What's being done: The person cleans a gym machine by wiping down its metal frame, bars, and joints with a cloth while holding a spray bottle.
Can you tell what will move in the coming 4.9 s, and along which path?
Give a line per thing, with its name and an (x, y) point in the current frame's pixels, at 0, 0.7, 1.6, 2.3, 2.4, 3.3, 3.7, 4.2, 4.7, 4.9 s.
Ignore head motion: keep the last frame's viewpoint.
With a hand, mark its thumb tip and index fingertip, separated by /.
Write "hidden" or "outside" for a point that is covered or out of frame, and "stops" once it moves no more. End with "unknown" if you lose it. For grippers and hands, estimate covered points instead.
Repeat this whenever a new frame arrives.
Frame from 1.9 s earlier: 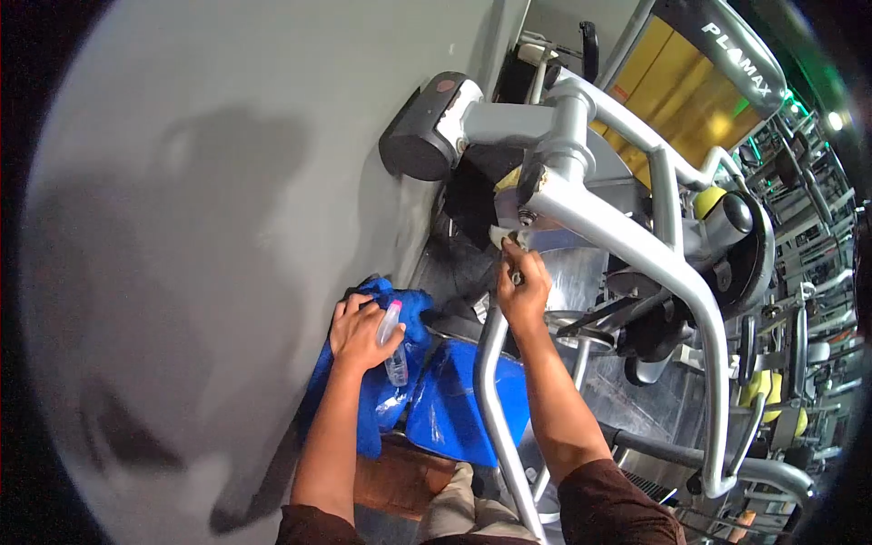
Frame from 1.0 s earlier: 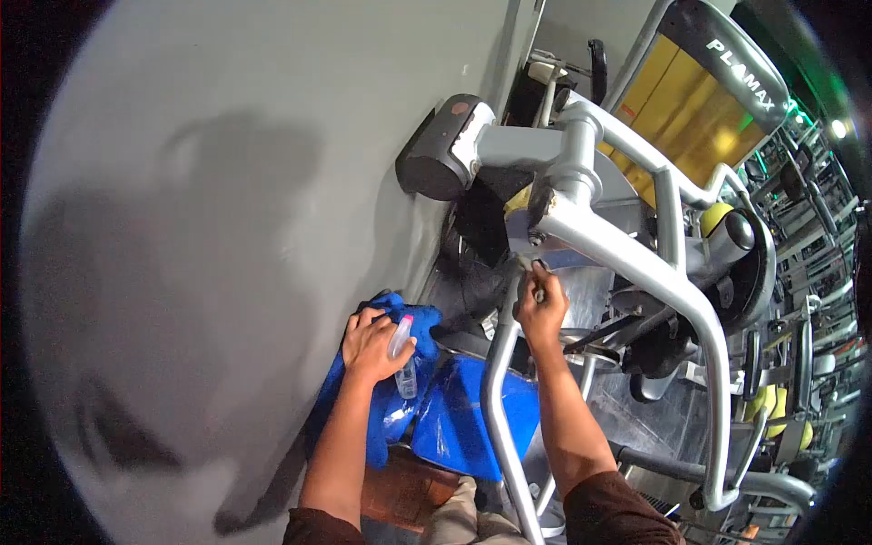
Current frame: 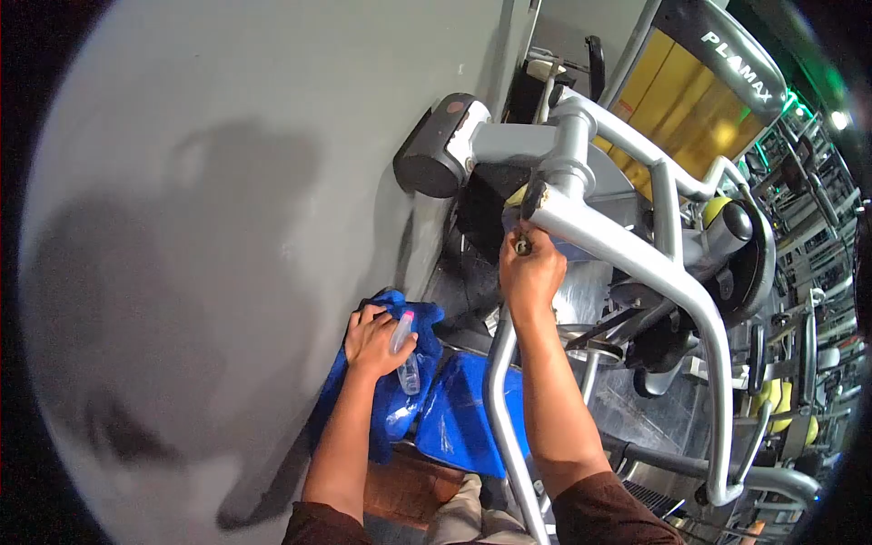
clear spray bottle with pink nozzle: (406, 364) (406, 364) (408, 361) (413, 362) (414, 363) (457, 499) (410, 498) (431, 512) (429, 519) (430, 524)
beige cleaning cloth: (522, 244) (544, 266) (555, 270) (605, 327) (632, 322) (609, 306) (656, 309) (639, 322) (602, 320) (589, 311)
left hand: (414, 337)/(402, 325) (413, 338)/(399, 327) (415, 338)/(401, 328) (418, 335)/(400, 326) (418, 336)/(400, 327) (461, 477)/(447, 482) (407, 478)/(396, 483) (427, 495)/(415, 499) (424, 506)/(412, 509) (427, 512)/(417, 514)
right hand: (513, 233)/(521, 224) (542, 257)/(548, 245) (557, 267)/(561, 257) (612, 320)/(618, 313) (636, 321)/(643, 314) (606, 314)/(614, 308) (648, 317)/(656, 303) (637, 329)/(643, 323) (618, 306)/(618, 312) (615, 293)/(611, 292)

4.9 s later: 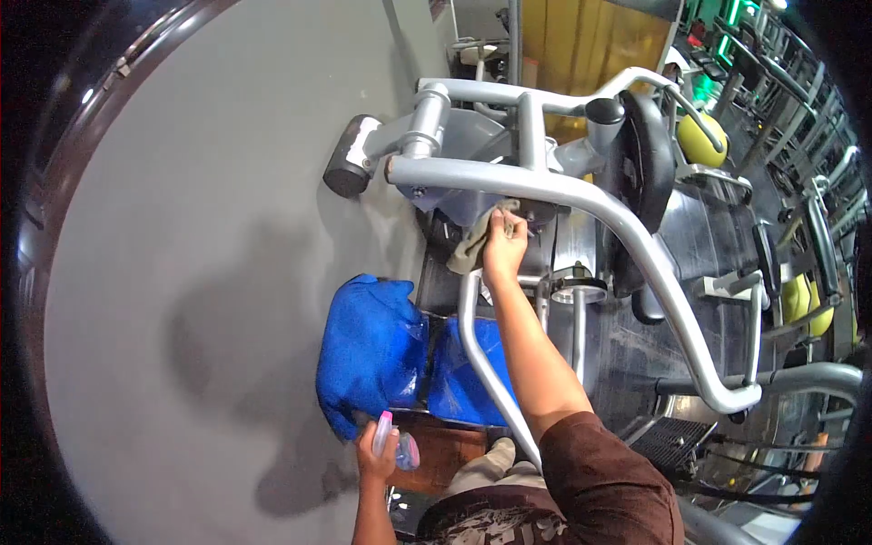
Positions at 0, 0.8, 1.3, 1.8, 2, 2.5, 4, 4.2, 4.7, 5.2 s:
clear spray bottle with pink nozzle: (399, 446) (489, 504) outside outside outside hidden hidden hidden hidden hidden
beige cleaning cloth: (481, 236) (586, 447) outside outside outside outside hidden hidden hidden hidden
left hand: (393, 432)/(389, 437) (491, 490)/(494, 485) outside outside outside unknown
right hand: (496, 214)/(499, 216) (591, 438)/(594, 433) outside outside outside outside unknown

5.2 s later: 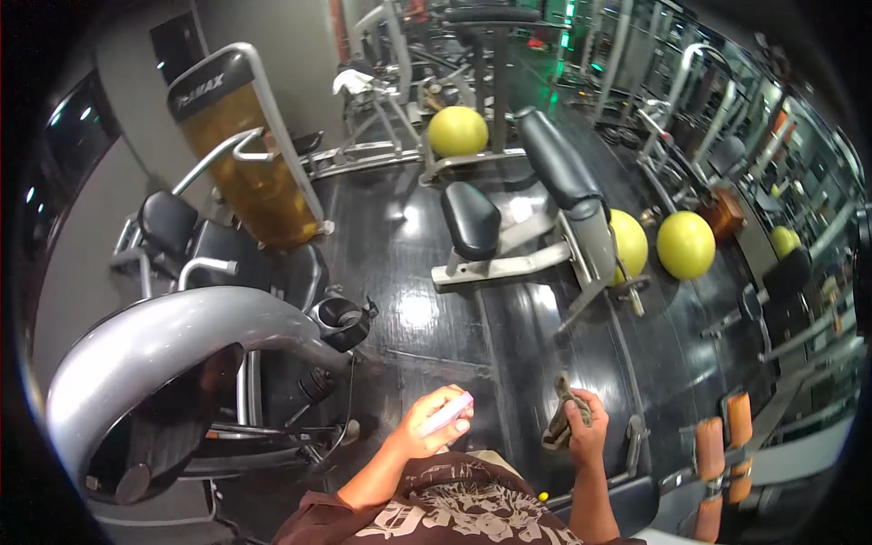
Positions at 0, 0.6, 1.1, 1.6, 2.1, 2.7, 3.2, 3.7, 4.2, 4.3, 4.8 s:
clear spray bottle with pink nozzle: (447, 416) (410, 269) (339, 224) (313, 181) (272, 206) (250, 225) (251, 196) (251, 194) (243, 226) stops
beige cleaning cloth: (564, 413) (484, 256) (386, 191) (351, 148) (293, 171) (252, 189) (233, 179) (228, 188) (217, 202) stops
left hand: (465, 423)/(466, 410) (425, 265)/(425, 262) (352, 214)/(349, 214) (321, 172)/(316, 175) (274, 198)/(272, 203) (246, 223)/(247, 225) (245, 197)/(246, 200) (243, 195)/(248, 200) (234, 226)/(240, 229) stops
right hand: (565, 404)/(567, 394) (483, 245)/(482, 240) (390, 187)/(389, 186) (347, 144)/(344, 145) (291, 166)/(288, 171) (249, 188)/(244, 192) (230, 179)/(225, 185) (225, 189)/(221, 197) (213, 203)/(209, 210) (213, 205)/(209, 213) (213, 210)/(210, 218)

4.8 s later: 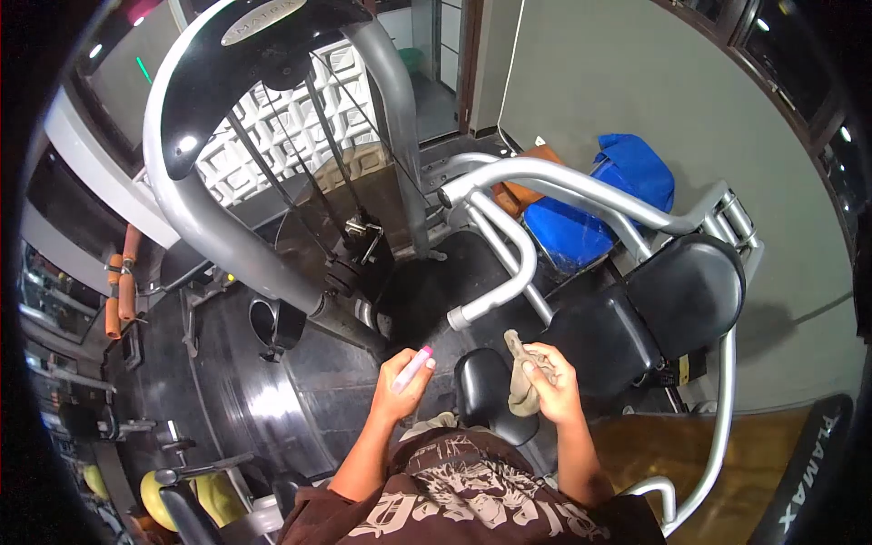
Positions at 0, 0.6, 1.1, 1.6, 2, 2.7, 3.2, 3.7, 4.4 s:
clear spray bottle with pink nozzle: (410, 373) (410, 409) (390, 438) (357, 370) (362, 361) (380, 369) (389, 356) (394, 351) (383, 342)
beige cleaning cloth: (523, 373) (459, 317) (462, 331) (466, 316) (465, 318) (456, 317) (453, 315) (446, 290) (439, 297)
left hand: (433, 363)/(425, 369) (431, 397)/(424, 400) (402, 421)/(398, 424) (376, 363)/(371, 365) (383, 356)/(378, 355) (402, 361)/(395, 360) (411, 346)/(406, 347) (414, 343)/(409, 344) (403, 332)/(396, 336)
right hand: (526, 365)/(525, 349) (466, 322)/(466, 302) (470, 338)/(463, 327) (466, 316)/(462, 303) (470, 319)/(467, 306) (462, 328)/(458, 317) (459, 328)/(455, 318) (440, 305)/(447, 304) (443, 315)/(441, 307)

